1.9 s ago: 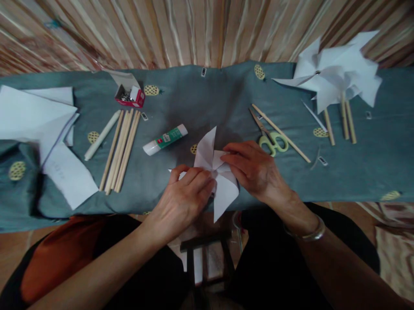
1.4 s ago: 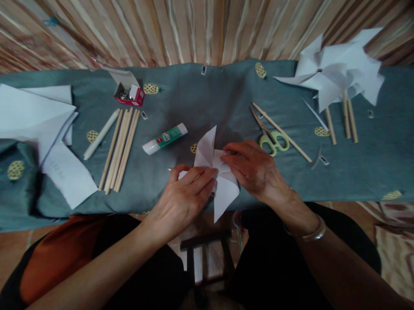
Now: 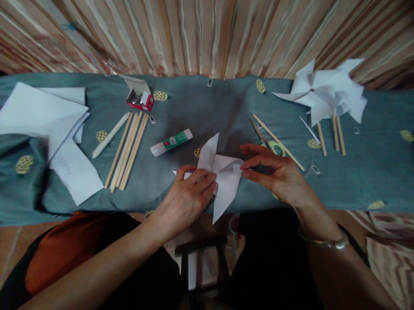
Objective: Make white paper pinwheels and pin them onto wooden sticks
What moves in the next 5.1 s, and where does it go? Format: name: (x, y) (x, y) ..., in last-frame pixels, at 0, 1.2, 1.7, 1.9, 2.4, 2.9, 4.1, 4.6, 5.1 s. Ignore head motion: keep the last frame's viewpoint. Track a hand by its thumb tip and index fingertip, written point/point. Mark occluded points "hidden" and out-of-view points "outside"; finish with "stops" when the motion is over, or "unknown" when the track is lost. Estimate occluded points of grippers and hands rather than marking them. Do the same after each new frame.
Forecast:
left hand: (211, 189)/(217, 187) (212, 192)/(217, 186) (213, 191)/(217, 186) (214, 192)/(217, 186) (212, 192)/(217, 187) (212, 197)/(215, 181) (215, 172)/(218, 149) (213, 173)/(217, 141) (215, 173)/(218, 143)
right hand: (242, 173)/(242, 170) (224, 172)/(217, 176) (224, 174)/(217, 177) (223, 174)/(218, 177) (222, 176)/(219, 179) (222, 179)/(215, 178) (220, 192)/(215, 177) stops

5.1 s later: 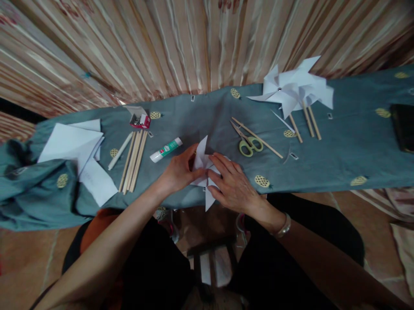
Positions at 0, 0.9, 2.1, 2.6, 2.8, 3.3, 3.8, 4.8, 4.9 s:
left hand: (203, 170)/(203, 146) (203, 190)/(206, 176) (204, 192)/(206, 174) (204, 191)/(206, 174) (204, 191)/(206, 175) (205, 192)/(206, 174) (202, 192)/(207, 176) stops
right hand: (209, 186)/(205, 173) (212, 182)/(205, 172) (211, 183)/(202, 174) (208, 183)/(202, 173) (208, 182)/(200, 170) (205, 183)/(194, 167) (205, 183)/(197, 170) (191, 199)/(195, 169) (189, 200)/(193, 168)

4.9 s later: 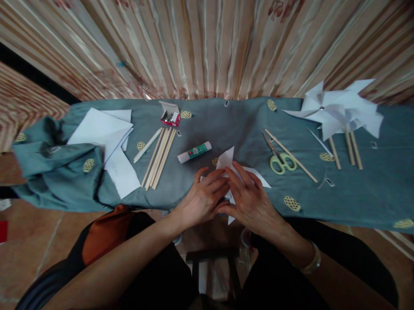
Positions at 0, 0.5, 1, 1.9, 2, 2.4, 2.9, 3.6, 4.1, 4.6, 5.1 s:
right hand: (214, 208)/(222, 175) (218, 203)/(223, 176) (224, 204)/(228, 177) (262, 176)/(255, 169) (262, 171)/(256, 163) (245, 164)/(241, 158) (242, 170)/(240, 171) (239, 170)/(238, 173) (237, 171)/(239, 173) (234, 173)/(240, 174) (233, 173)/(240, 175)

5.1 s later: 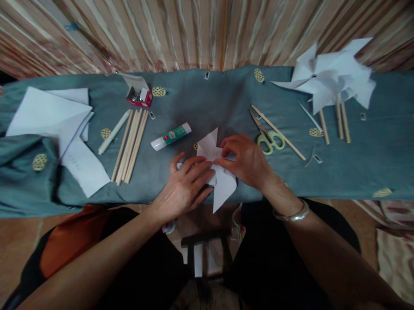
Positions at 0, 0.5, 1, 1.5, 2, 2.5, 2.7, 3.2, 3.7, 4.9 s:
left hand: (211, 188)/(215, 173) (209, 188)/(216, 173) (203, 184)/(213, 177) (202, 184)/(213, 176) (200, 186)/(213, 177) (207, 186)/(216, 175) (207, 185)/(216, 176) stops
right hand: (216, 159)/(223, 160) (215, 158)/(223, 160) (216, 160)/(223, 161) (217, 156)/(222, 159) (217, 156)/(223, 160) (218, 159)/(226, 162) (219, 157)/(224, 160) (220, 155)/(220, 155) (222, 159)/(220, 156) (248, 149)/(233, 148)

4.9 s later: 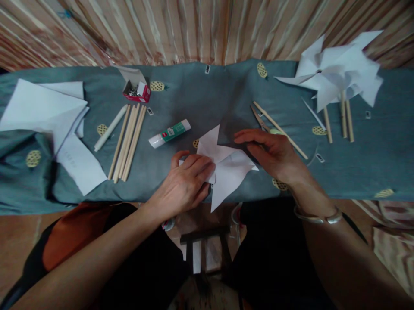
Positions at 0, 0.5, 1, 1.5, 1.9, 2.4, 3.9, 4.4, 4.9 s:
right hand: (249, 148)/(234, 146) (246, 169)/(240, 165) (241, 170)/(237, 169) (222, 166)/(218, 171) (219, 163)/(216, 170) (218, 163)/(216, 168) (223, 155)/(225, 141) (214, 160)/(213, 149) (216, 162)/(214, 140)

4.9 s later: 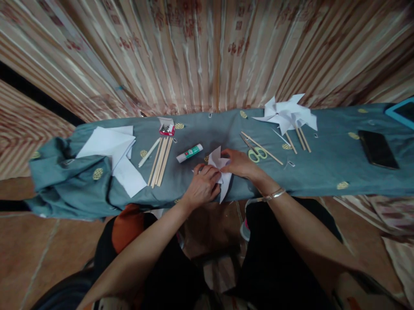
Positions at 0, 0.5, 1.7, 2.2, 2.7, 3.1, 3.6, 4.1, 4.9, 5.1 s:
white paper pinwheel without a stick: (219, 170) (220, 171) (218, 171) (217, 171) (213, 158) (211, 148) (216, 152) (217, 151) (218, 154) (218, 156)
right hand: (222, 169)/(219, 156) (223, 169)/(220, 156) (222, 170)/(219, 153) (220, 170)/(217, 153) (244, 139)/(242, 125) (224, 145)/(224, 141) (221, 154)/(222, 145) (220, 153)/(223, 143) (222, 157)/(223, 151) (222, 158)/(223, 152)

